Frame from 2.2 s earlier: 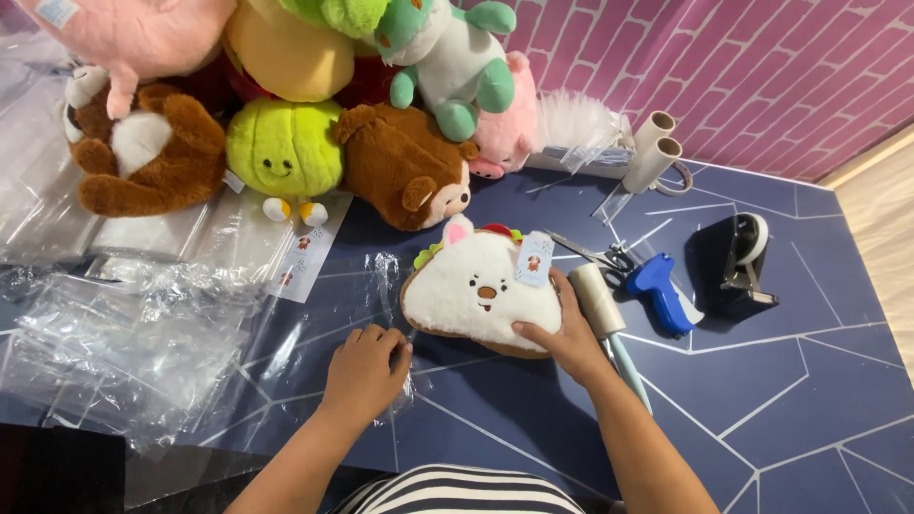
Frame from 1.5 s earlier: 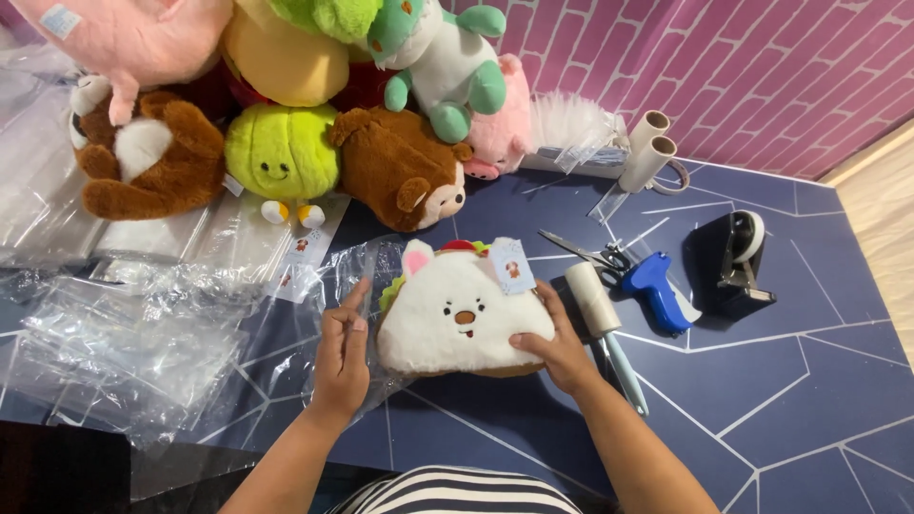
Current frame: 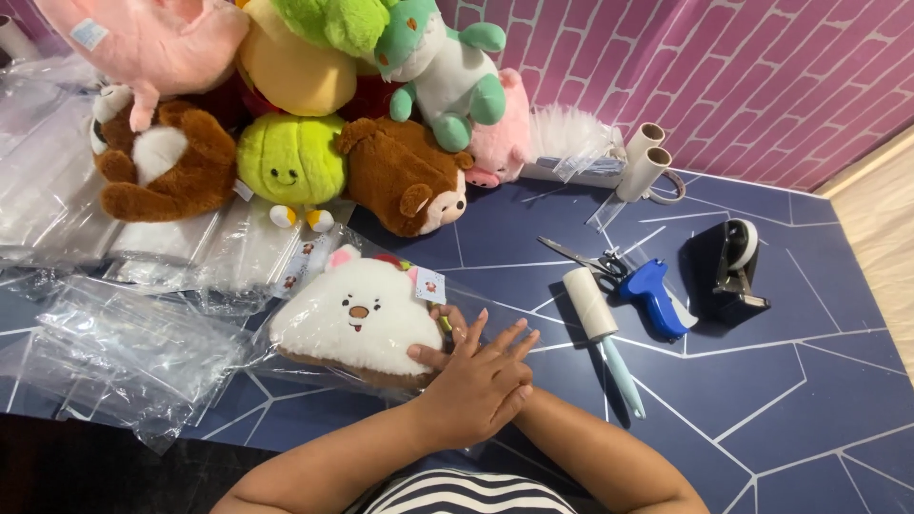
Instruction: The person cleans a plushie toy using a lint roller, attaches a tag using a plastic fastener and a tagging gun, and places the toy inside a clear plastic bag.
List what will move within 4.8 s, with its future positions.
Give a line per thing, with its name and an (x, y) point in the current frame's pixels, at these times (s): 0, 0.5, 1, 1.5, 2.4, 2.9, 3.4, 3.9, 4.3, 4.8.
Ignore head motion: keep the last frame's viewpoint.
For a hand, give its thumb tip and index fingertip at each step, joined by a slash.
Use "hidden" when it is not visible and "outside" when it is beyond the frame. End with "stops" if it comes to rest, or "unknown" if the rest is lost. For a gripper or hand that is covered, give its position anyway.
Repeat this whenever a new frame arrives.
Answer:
white sandwich plush toy: (360, 317) (400, 285) (392, 305) (446, 313) (493, 249) (485, 308) (497, 255) (501, 266) stops
clear plastic bag: (364, 326) (425, 297) (433, 299) (474, 283) (487, 265) (480, 352) (492, 284) (498, 300) stops
left hand: (527, 388)/(525, 379) (327, 290)/(286, 241) (327, 328)/(336, 308) (393, 368)/(415, 328) (453, 258)/(442, 246) (413, 423)/(426, 408) (420, 332)/(418, 328) (420, 374)/(422, 378) (426, 386)/(440, 379) (425, 391)/(440, 384)
right hand: (442, 359)/(452, 318) (461, 344)/(473, 286) (522, 320)/(498, 299) (561, 358)/(555, 283) (548, 279)/(550, 257) (531, 442)/(515, 435) (548, 351)/(531, 342) (560, 394)/(564, 391) (572, 397)/(567, 391) (557, 397)/(563, 390)

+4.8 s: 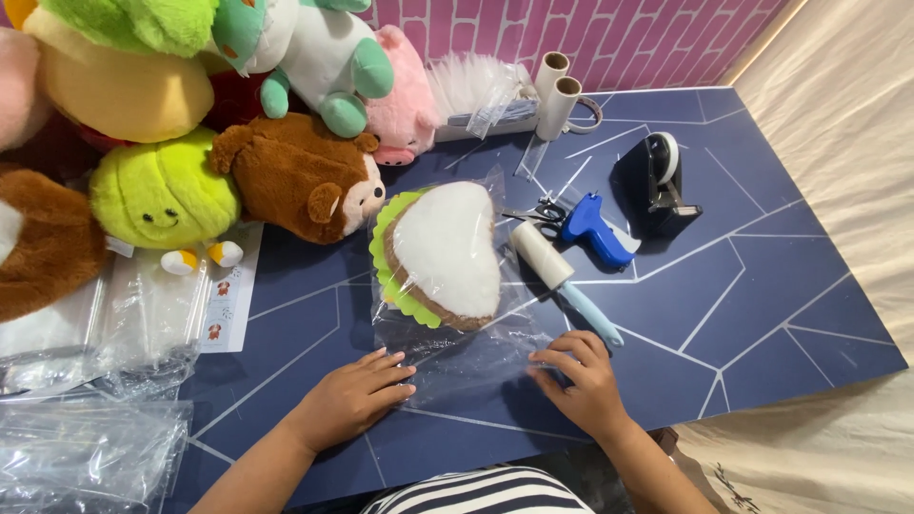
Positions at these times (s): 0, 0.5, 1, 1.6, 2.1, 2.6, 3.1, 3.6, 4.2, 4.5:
left hand: (399, 402)/(412, 390) (393, 400)/(414, 388) (394, 405)/(403, 391) (387, 398)/(404, 391) (381, 406)/(399, 389) (386, 399)/(388, 401) (386, 389)/(391, 378) (387, 377)/(384, 382) (387, 374)/(374, 392) (391, 374)/(381, 378)
right hand: (531, 367)/(534, 359) (550, 357)/(543, 360) (542, 369)/(523, 376) (538, 392)/(531, 374) (546, 401)/(538, 387) (553, 379)/(548, 384) (541, 367)/(539, 365) (534, 356)/(537, 355) (534, 354)/(539, 344) (539, 353)/(536, 347)

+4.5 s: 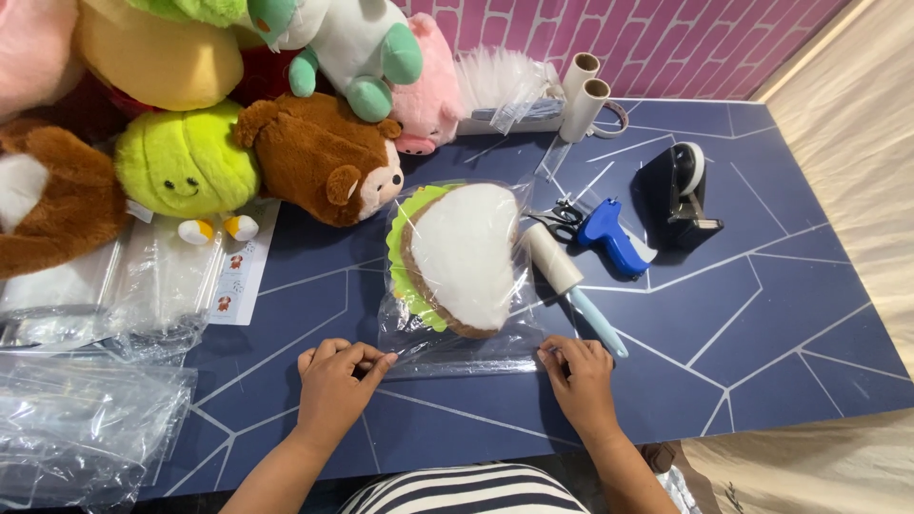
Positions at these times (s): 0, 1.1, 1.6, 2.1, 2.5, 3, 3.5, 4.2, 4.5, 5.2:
left hand: (394, 363)/(384, 367) (394, 373)/(401, 379) (381, 376)/(404, 376) (378, 375)/(401, 375) (394, 384)/(391, 372) (392, 363)/(385, 361) (394, 360)/(382, 363) (412, 362)/(463, 357) (418, 385)/(458, 359) (427, 379)/(459, 357)
right hand: (544, 356)/(541, 350) (544, 356)/(532, 362) (545, 360)/(534, 360) (548, 366)/(538, 365) (543, 372)/(537, 360) (544, 350)/(541, 350) (540, 346)/(540, 333) (545, 344)/(532, 342) (550, 345)/(531, 341) (722, 181)/(706, 205)

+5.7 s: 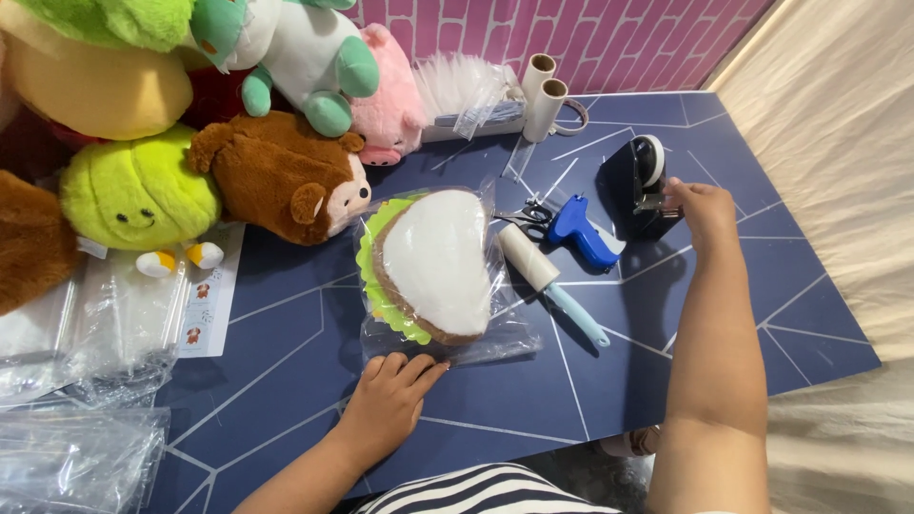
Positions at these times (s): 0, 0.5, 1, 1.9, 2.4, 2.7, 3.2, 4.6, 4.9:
left hand: (413, 391)/(445, 364) (414, 392)/(443, 363) (414, 394)/(444, 363) (416, 392)/(445, 363) (418, 387)/(443, 360) (419, 380)/(451, 354) (425, 373)/(436, 377) (425, 376)/(465, 353) (441, 371)/(464, 350)
right hand: (671, 181)/(664, 194) (673, 217)/(671, 238) (687, 225)/(686, 231) (489, 354)/(442, 346) (479, 349)/(467, 352) (477, 348)/(467, 352) (475, 347)/(470, 348) (489, 335)/(500, 339) (490, 334)/(497, 329)

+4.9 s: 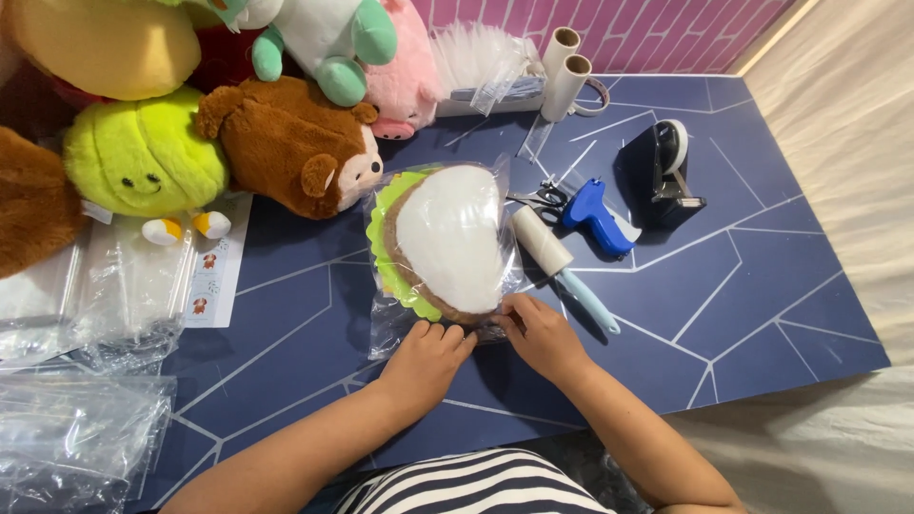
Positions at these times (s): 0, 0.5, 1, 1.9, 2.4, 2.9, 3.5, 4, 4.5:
left hand: (450, 354)/(474, 334) (453, 356)/(474, 336) (442, 364)/(474, 336) (453, 367)/(454, 355) (452, 367)/(451, 359) (439, 354)/(416, 368) (415, 349)/(416, 341) (390, 360)/(392, 352) (387, 357)/(379, 361)
right hand: (500, 320)/(509, 315) (505, 321)/(507, 312) (494, 346)/(498, 335) (495, 358)/(497, 347) (494, 364)/(500, 356) (498, 337)/(515, 341) (495, 341)/(520, 338) (496, 342)/(522, 338) (504, 343)/(532, 338)

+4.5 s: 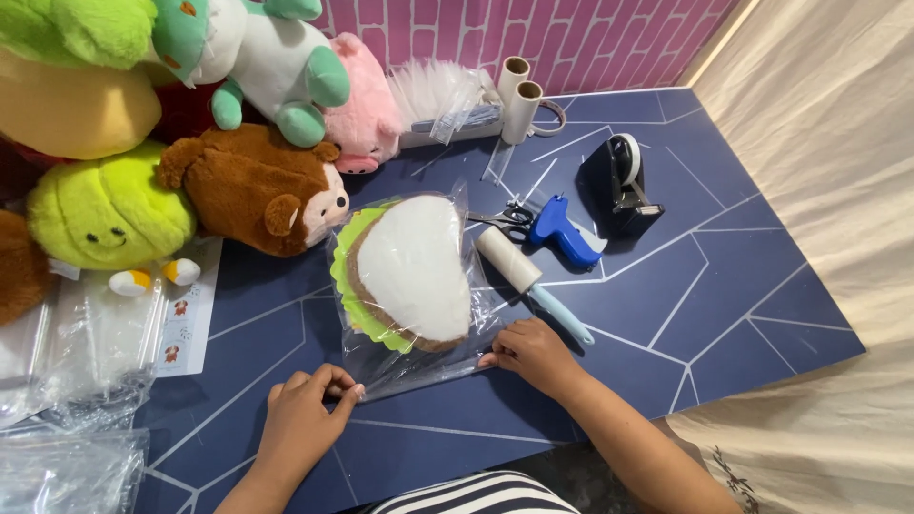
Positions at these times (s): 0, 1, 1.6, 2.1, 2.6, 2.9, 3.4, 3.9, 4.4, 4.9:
left hand: (361, 391)/(354, 395) (414, 418)/(444, 378) (406, 410)/(445, 370) (409, 409)/(446, 373) (409, 408)/(444, 371) (410, 407)/(444, 370) (409, 407)/(443, 372) (412, 406)/(444, 370) (420, 406)/(445, 371) (422, 403)/(444, 372)
right hand: (479, 365)/(507, 358) (474, 364)/(504, 349) (478, 353)/(510, 339) (670, 191)/(664, 196) (648, 186)/(643, 201) (652, 207)/(653, 221) (645, 224)/(641, 232) (531, 327)/(520, 319) (466, 367)/(461, 358) (456, 366)/(454, 361)

